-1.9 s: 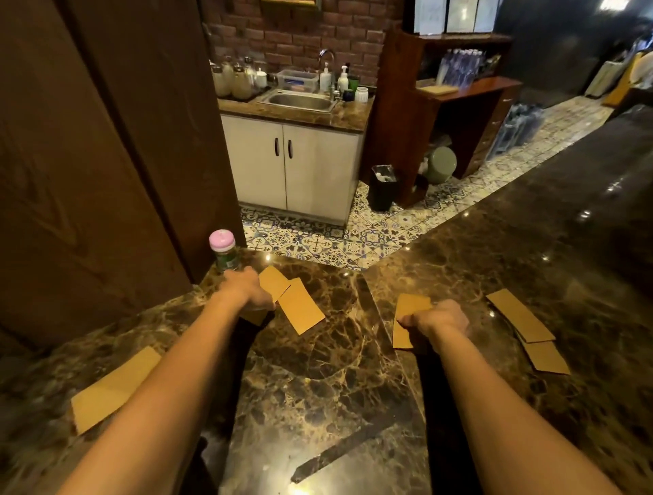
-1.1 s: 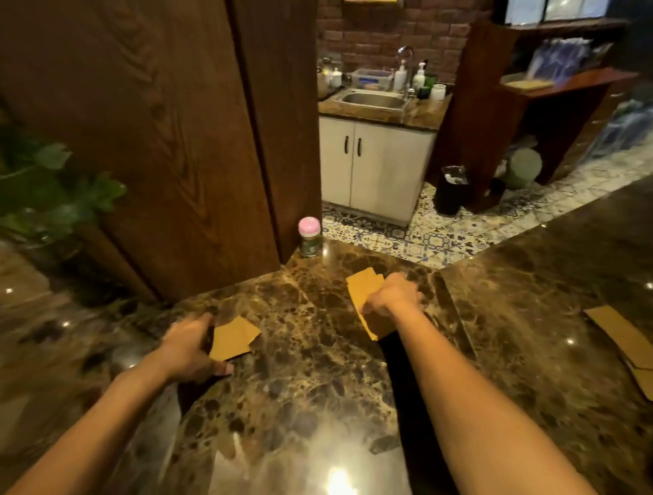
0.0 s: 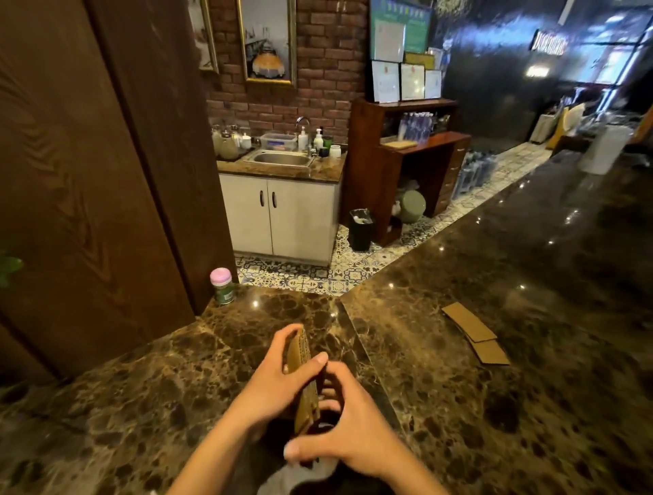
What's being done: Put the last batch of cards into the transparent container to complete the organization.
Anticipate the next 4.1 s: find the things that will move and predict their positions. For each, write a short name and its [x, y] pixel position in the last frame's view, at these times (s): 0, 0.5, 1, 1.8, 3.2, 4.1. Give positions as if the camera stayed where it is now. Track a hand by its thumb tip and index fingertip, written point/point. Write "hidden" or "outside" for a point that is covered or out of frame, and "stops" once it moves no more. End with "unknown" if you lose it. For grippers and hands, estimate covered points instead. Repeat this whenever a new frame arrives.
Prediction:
stack of brown cardboard cards: [303, 380] [331, 409] [332, 413] [328, 469] [324, 423] [354, 433]
left hand: [327, 353]/[310, 322] [362, 377]/[351, 340] [345, 412]/[349, 392] [338, 438]/[364, 436] [325, 438]/[329, 404] [320, 440]/[333, 411]
right hand: [288, 456]/[304, 376] [308, 477]/[327, 357] [333, 432]/[359, 351] [401, 432]/[406, 411] [397, 425]/[388, 400] [398, 429]/[383, 393]

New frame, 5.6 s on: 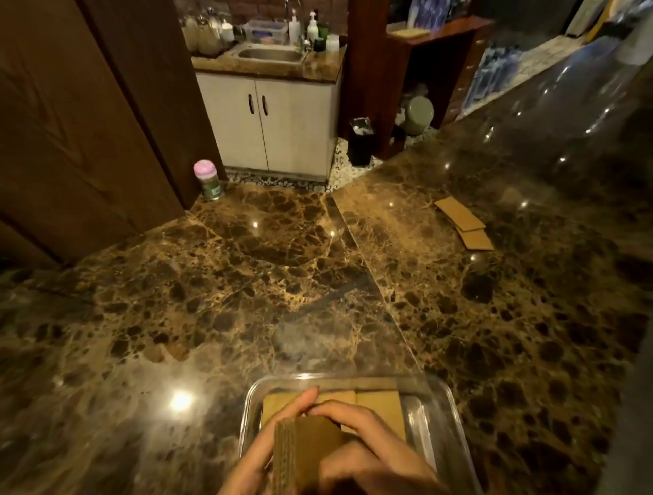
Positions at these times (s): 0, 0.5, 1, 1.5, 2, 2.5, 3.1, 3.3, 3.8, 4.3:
stack of brown cardboard cards: hidden hidden [377, 492] [352, 472] [302, 485] [309, 462] [331, 452] [333, 447] [332, 466] [332, 466]
pair of brown cardboard cards: [465, 223] [465, 223] [465, 223] [465, 223] [465, 223] [465, 223] [465, 223] [465, 223] [465, 223] [457, 209]

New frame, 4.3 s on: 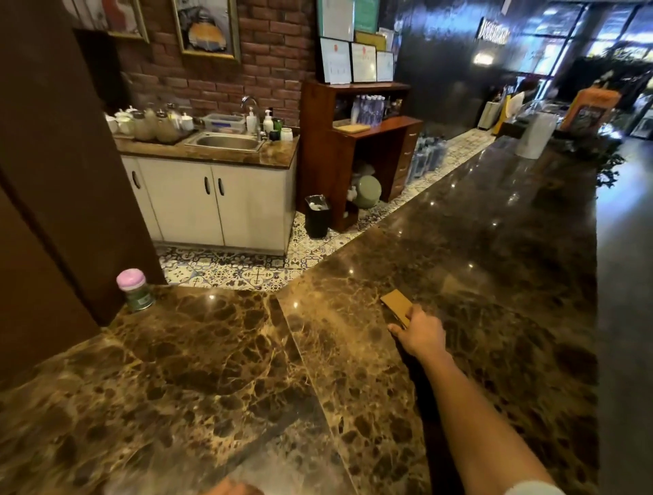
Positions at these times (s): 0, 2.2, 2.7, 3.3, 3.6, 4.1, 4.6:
pair of brown cardboard cards: [402, 309] outside outside outside outside outside outside
right hand: [389, 325]/[410, 318] outside outside outside outside outside outside

